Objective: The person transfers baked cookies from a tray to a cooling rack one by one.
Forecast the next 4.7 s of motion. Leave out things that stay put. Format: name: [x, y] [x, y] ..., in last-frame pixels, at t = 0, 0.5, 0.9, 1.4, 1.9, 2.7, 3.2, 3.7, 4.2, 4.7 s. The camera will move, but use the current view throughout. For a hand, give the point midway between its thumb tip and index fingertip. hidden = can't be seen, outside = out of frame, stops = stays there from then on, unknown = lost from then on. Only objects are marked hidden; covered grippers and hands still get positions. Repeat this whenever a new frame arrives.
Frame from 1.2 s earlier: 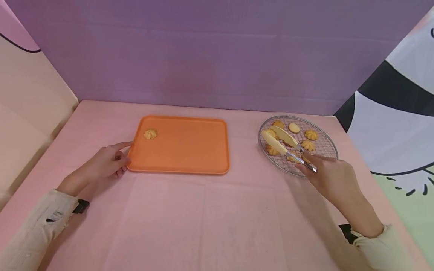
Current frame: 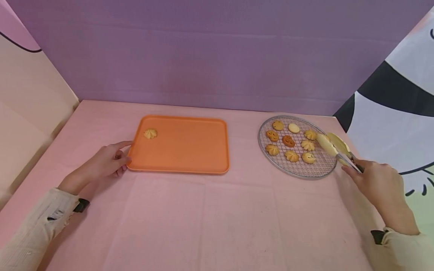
metal tongs with cream tips: [340, 154] [340, 155] [339, 155] [332, 150] [301, 147] [260, 151] [224, 150] [199, 146] [184, 142] [172, 137]
right hand: [352, 164] [352, 167] [352, 167] [343, 160] [315, 158] [275, 160] [241, 159] [216, 151] [201, 149] [191, 149]

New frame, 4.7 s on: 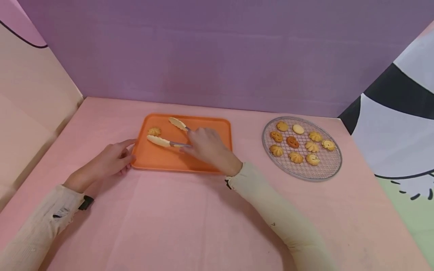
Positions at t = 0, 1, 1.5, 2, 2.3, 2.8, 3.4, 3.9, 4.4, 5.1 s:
metal tongs with cream tips: [176, 136] [170, 137] [170, 136] [176, 134] [183, 136] [199, 139] [223, 145] [241, 146] [270, 151] [326, 160]
golden swirl butter cookie: [155, 132] [155, 131] [155, 129] [161, 126] [166, 128] [181, 130] [204, 134] [221, 133] [249, 134] [307, 138]
right hand: [195, 148] [189, 145] [190, 144] [196, 142] [201, 142] [218, 147] [243, 155] [259, 158] [286, 164] [336, 173]

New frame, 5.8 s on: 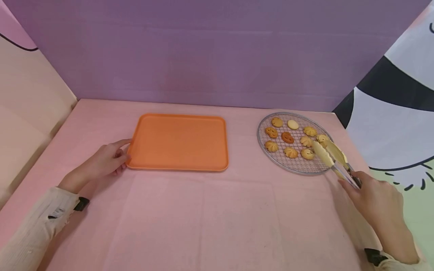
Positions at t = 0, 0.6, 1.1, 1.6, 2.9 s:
metal tongs with cream tips: [339, 163] [347, 175] [330, 167] [291, 169] [264, 184]
golden swirl butter cookie: [323, 145] [322, 156] stops
right hand: [352, 177] [358, 189] [342, 181] [303, 178] [280, 188]

